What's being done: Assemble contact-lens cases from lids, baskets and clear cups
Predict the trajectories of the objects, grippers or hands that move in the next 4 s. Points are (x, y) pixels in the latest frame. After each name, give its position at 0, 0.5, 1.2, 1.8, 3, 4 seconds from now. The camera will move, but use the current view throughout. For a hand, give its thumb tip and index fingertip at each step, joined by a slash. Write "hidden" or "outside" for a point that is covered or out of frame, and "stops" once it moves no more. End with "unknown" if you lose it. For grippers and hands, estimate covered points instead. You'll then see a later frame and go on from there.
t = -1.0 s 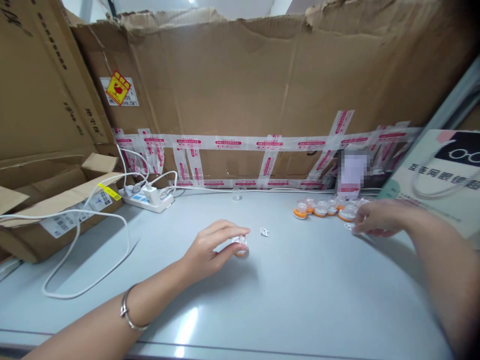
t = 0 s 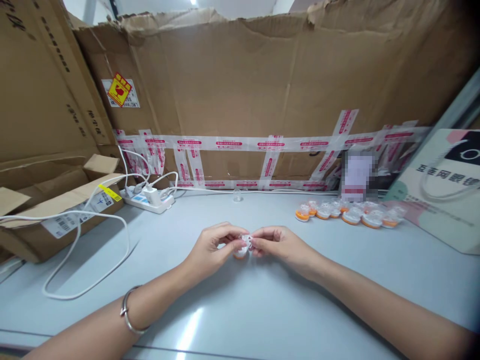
white lens basket holder: (245, 240) (244, 238) (244, 236) (247, 240) (244, 240) (250, 232)
white slotted basket cover: (250, 242) (248, 239) (253, 240) (253, 241) (250, 238) (257, 229)
left hand: (244, 242)/(248, 236) (242, 241)/(249, 231) (242, 240)/(248, 233) (242, 244)/(252, 233) (245, 247)/(252, 235) (249, 236)/(256, 227)
right hand: (251, 240)/(247, 243) (252, 241)/(249, 243) (252, 246)/(246, 240) (253, 245)/(246, 243) (250, 239)/(249, 244) (254, 231)/(251, 232)

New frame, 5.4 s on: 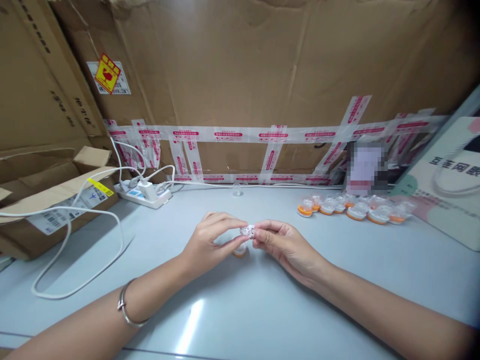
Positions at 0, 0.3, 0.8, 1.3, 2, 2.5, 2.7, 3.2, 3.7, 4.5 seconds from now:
white lens basket holder: (246, 231) (247, 236) (247, 236) (244, 235) (232, 219) (236, 227) (242, 236) (245, 238) (244, 238) (242, 241)
white slotted basket cover: (251, 231) (252, 233) (252, 235) (247, 235) (235, 222) (239, 230) (245, 238) hidden hidden hidden
white slotted basket cover: hidden hidden hidden hidden (265, 231) (262, 228) (252, 228) (246, 236) (246, 237) (244, 240)
left hand: (245, 238)/(249, 228) (248, 241)/(254, 232) (247, 243)/(253, 234) (245, 232)/(242, 237) (237, 223)/(234, 219) (242, 234)/(239, 225) (249, 244)/(245, 235) (254, 249)/(251, 241) (253, 247)/(255, 233) (250, 249)/(252, 239)
right hand: (255, 232)/(253, 231) (251, 235)/(251, 234) (251, 235)/(251, 237) (249, 241)/(243, 237) (277, 213)/(277, 209) (261, 226)/(256, 225) (256, 226)/(251, 224) (250, 234)/(255, 234) (251, 232)/(250, 237) (247, 240)/(247, 246)

